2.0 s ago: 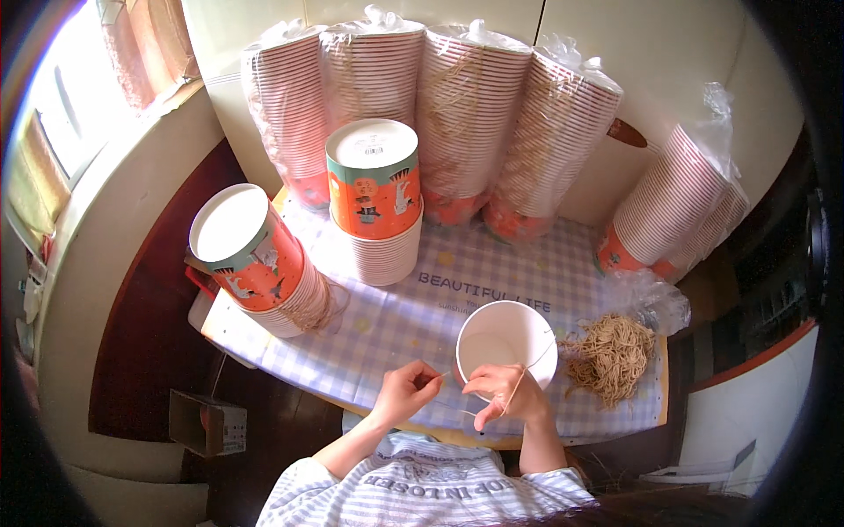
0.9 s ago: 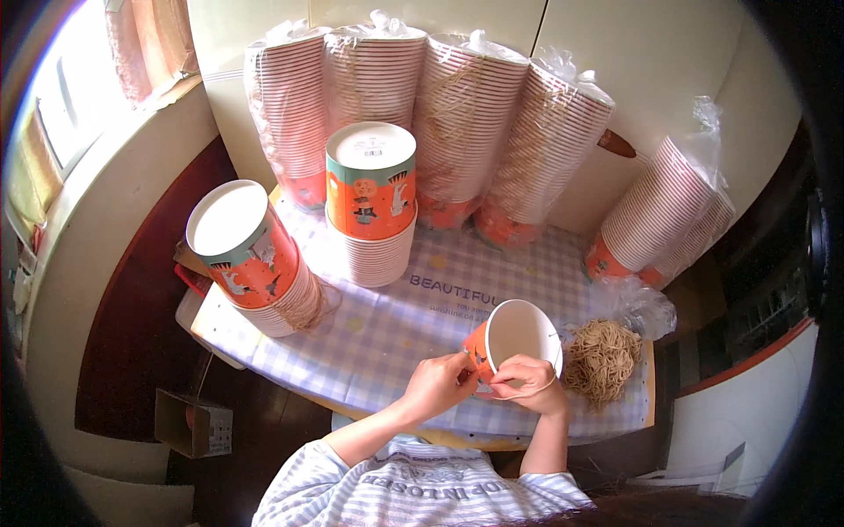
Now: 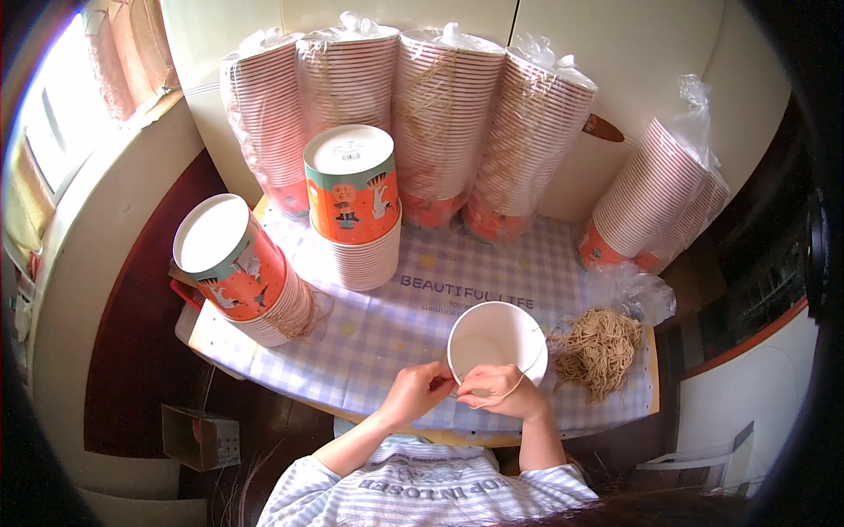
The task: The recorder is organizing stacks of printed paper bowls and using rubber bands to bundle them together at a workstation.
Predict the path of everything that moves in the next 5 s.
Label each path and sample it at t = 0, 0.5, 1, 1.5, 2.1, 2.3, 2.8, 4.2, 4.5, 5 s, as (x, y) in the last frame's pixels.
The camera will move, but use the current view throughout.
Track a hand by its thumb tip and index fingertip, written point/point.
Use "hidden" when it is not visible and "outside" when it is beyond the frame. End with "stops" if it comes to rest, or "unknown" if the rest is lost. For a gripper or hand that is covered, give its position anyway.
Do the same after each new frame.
piece of tan twine: (504, 393) (492, 385) (497, 385) (491, 381) (489, 370) (486, 369) (465, 365) (456, 362) stops
left hand: (451, 384)/(450, 377) (447, 385)/(444, 379) (454, 393)/(452, 378) (457, 386)/(457, 384) (458, 372)/(461, 369) (459, 373)/(460, 366) (457, 373)/(456, 364) (443, 360)/(438, 353) (440, 359)/(446, 347) (447, 362)/(449, 355)
right hand: (464, 398)/(463, 388) (459, 379)/(454, 373) (468, 369)/(472, 369) (473, 365)/(477, 364) (476, 378)/(480, 380) (474, 380)/(472, 379) (467, 372)/(465, 358) (458, 366)/(461, 360) stops

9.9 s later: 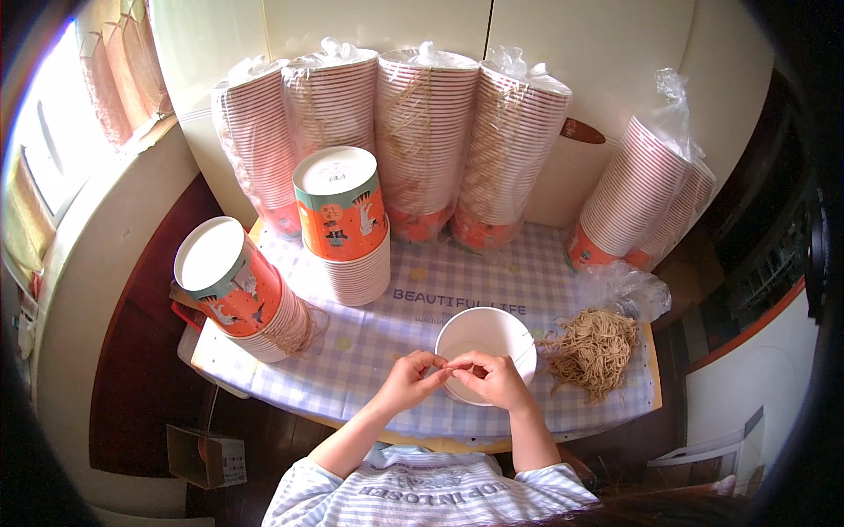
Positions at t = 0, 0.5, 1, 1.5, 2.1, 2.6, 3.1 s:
left hand: (449, 371)/(444, 368) (448, 369)/(448, 368) (445, 376)/(443, 369) (443, 370)/(438, 368) (422, 362)/(419, 358) (448, 375)/(450, 364) (447, 374)/(445, 368)

